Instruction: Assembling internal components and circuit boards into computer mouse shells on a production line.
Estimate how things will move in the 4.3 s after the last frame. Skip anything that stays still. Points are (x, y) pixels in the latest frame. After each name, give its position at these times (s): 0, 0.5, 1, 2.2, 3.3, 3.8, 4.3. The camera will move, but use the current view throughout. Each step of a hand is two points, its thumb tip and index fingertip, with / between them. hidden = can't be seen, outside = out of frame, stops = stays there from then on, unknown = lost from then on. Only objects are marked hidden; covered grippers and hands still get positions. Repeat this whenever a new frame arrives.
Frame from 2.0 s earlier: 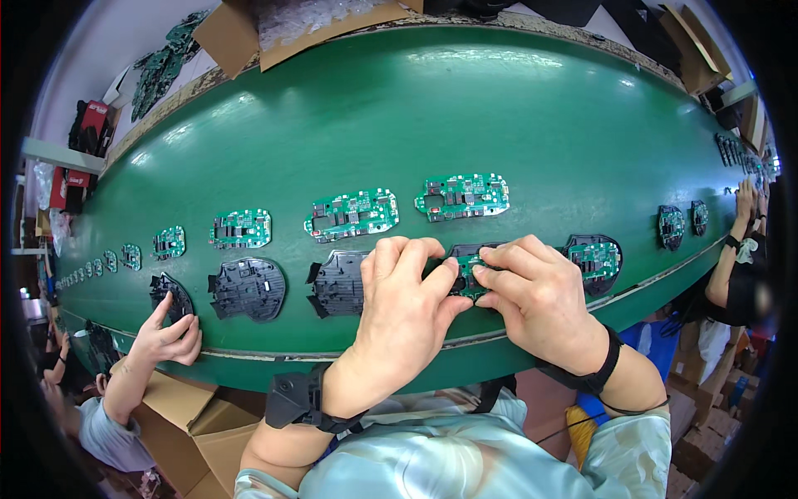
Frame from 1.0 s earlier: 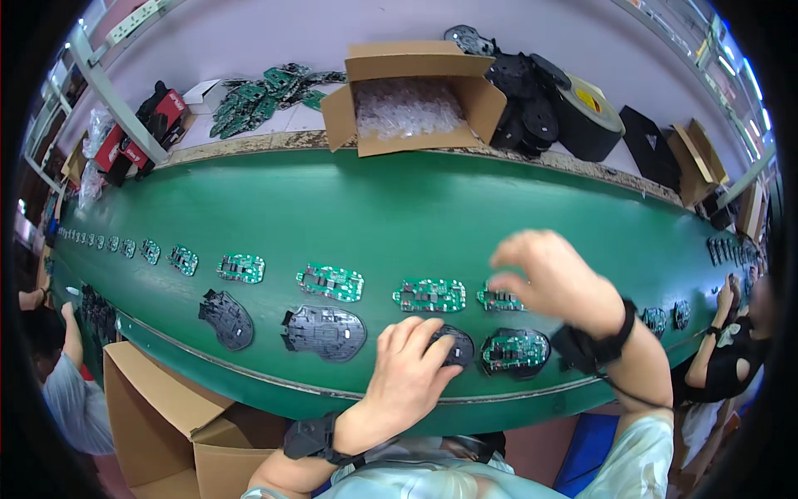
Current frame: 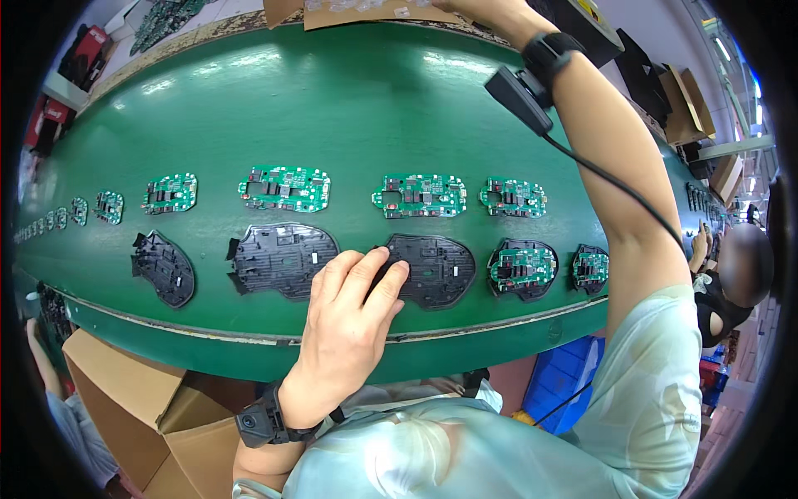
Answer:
green circuit board: (514, 197) (514, 197) (514, 197) (516, 194) (428, 272) (424, 269) (418, 268)
left hand: (391, 307)/(404, 266) (402, 307)/(404, 260) (402, 308)/(404, 260) (412, 311)/(431, 271) (404, 314)/(407, 240) (401, 309)/(404, 246) (390, 305)/(407, 251)
right hand: outside (450, 271)/(453, 261) (441, 274)/(445, 265) (522, 215)/(513, 173) (450, 300)/(436, 271) (439, 295)/(426, 271) (432, 290)/(423, 267)

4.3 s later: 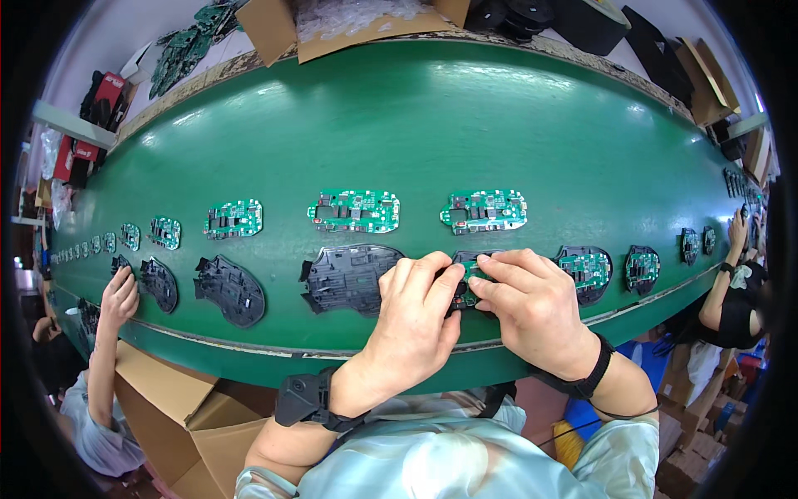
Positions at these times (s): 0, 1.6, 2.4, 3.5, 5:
green circuit board: (474, 279) (485, 262) (482, 264) (476, 256) (513, 274)
left hand: (448, 314)/(463, 263) (446, 301)/(477, 277) (452, 305)/(479, 283) (449, 301)/(482, 277) (499, 314)/(525, 290)
right hand: (486, 298)/(477, 277) (511, 275)/(513, 262) (508, 274)/(507, 262) (504, 267)/(498, 251) (538, 288)/(536, 269)

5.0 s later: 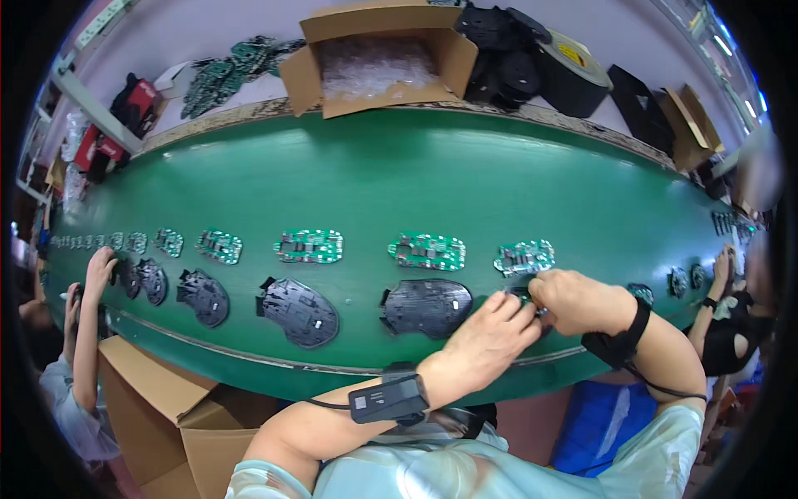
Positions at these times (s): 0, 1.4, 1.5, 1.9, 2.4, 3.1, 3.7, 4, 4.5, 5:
green circuit board: (524, 301) (520, 287) (519, 285) (519, 283) (541, 305) (527, 294) stops
small clear plastic lens: hidden hidden hidden hidden hidden (387, 93) (458, 293) (443, 306) (444, 309) (444, 300)
left hand: (510, 338)/(532, 316) (488, 326)/(510, 302) (487, 326)/(510, 301) (485, 328)/(509, 301) (511, 338)/(529, 311) (425, 358)/(432, 323) (424, 336)/(430, 306) (413, 335)/(420, 308) (409, 338)/(416, 311) (416, 345)/(433, 313)
right hand: (542, 315)/(539, 299) (532, 299)/(536, 288) (531, 298)/(535, 286) (532, 295)/(538, 285) (553, 299)/(557, 283) (392, 101)/(386, 96) (466, 295)/(462, 283) (451, 308)/(453, 303) (453, 314)/(455, 304) (541, 256)/(539, 230)

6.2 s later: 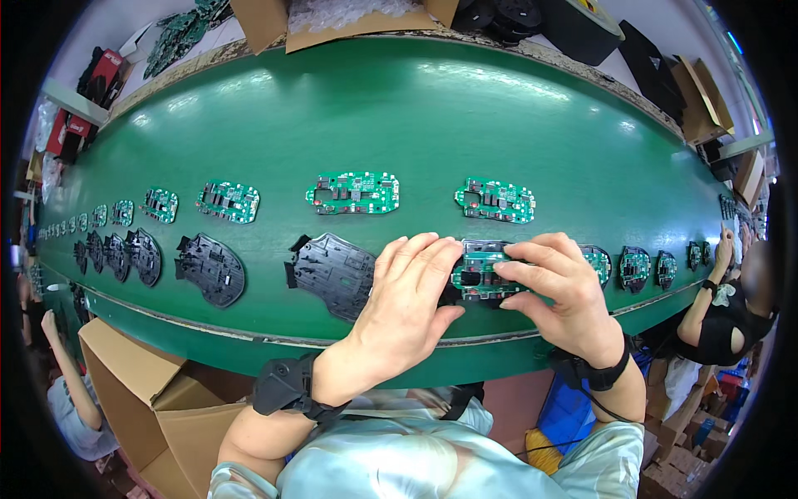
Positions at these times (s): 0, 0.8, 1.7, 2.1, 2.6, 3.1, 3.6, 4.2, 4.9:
green circuit board: (489, 272) (479, 269) (477, 265) (477, 264) (476, 259) (473, 254) (473, 257) (489, 248) (502, 260)
left hand: (450, 310)/(461, 243) (449, 309)/(465, 246) (447, 307)/(465, 243) (446, 305)/(462, 241) (444, 305)/(459, 246) (443, 288)/(449, 252) (440, 287)/(447, 254) (440, 271)/(470, 250) (467, 291)/(489, 270)
right hand: (510, 304)/(502, 266) (498, 296)/(490, 269) (494, 295)/(485, 268) (493, 293)/(484, 267) (483, 294)/(476, 265) (482, 285)/(476, 262) (479, 286)/(474, 258) (507, 252)/(501, 227) (512, 252)/(518, 228)

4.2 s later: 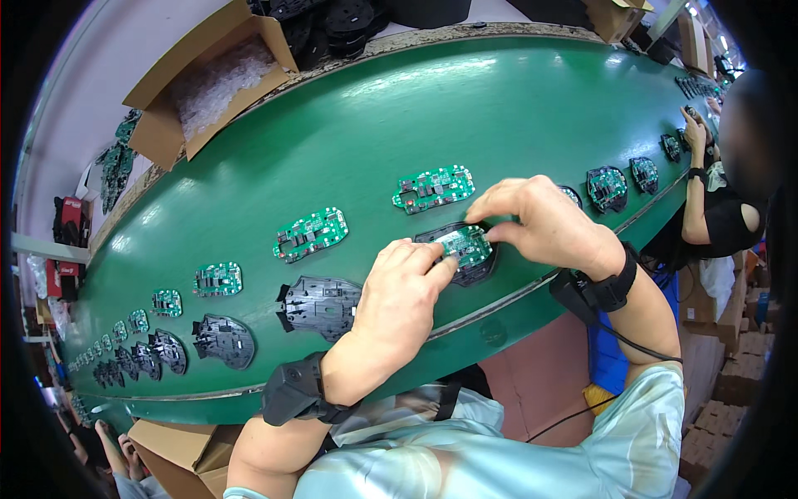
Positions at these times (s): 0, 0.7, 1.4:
green circuit board: (459, 248) (480, 252) (491, 281)
green circuit board: (434, 188) (434, 188) (363, 242)
left hand: (431, 281)/(450, 252) (464, 289)/(476, 262) (402, 339)/(387, 306)
right hand: (486, 240)/(471, 219) (494, 237)/(490, 212) (409, 241)/(374, 202)

